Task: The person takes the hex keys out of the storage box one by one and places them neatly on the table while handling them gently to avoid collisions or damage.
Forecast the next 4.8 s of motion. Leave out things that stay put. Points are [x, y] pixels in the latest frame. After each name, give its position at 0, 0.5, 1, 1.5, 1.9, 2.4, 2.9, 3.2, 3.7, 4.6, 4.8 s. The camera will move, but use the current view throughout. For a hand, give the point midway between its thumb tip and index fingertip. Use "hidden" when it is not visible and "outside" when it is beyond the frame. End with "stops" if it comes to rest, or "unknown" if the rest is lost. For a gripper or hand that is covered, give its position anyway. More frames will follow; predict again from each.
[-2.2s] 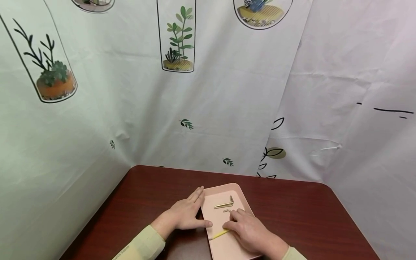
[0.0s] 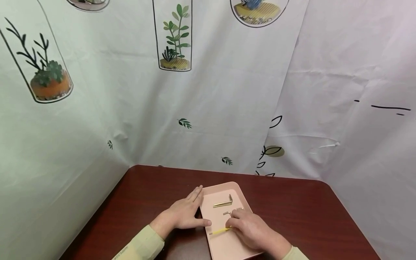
long yellow hex key: [228, 229] [228, 228] [229, 226] [230, 224] [230, 221] [232, 215] [236, 210] [240, 206] [244, 201] [256, 195] [258, 195]
right hand: [228, 233] [227, 232] [228, 230] [228, 229] [229, 226] [232, 220] [236, 215] [239, 212] [243, 206] [253, 195] [256, 194]

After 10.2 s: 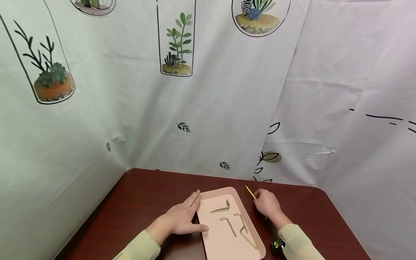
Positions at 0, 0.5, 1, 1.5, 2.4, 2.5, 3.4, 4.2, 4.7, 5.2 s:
right hand: [254, 201] [253, 202] [252, 204] [252, 203] [251, 204] [251, 204] [250, 203] [248, 200] [244, 197] [239, 198]

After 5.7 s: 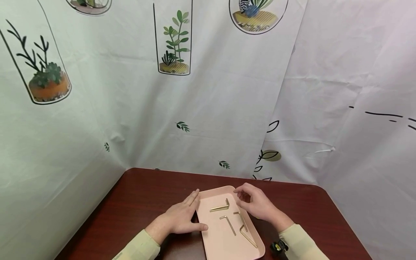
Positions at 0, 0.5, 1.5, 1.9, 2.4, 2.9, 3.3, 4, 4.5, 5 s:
right hand: [233, 200] [231, 206] [227, 216] [228, 220] [225, 224] [225, 230] stops

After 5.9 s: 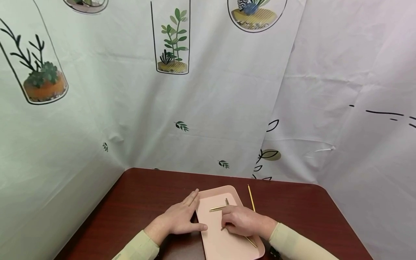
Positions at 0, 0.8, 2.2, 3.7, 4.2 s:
small metal hex key: [225, 226] [223, 226] [225, 209] [236, 202] [244, 200]
right hand: [222, 231] [222, 230] [223, 215] [233, 204] [240, 201]

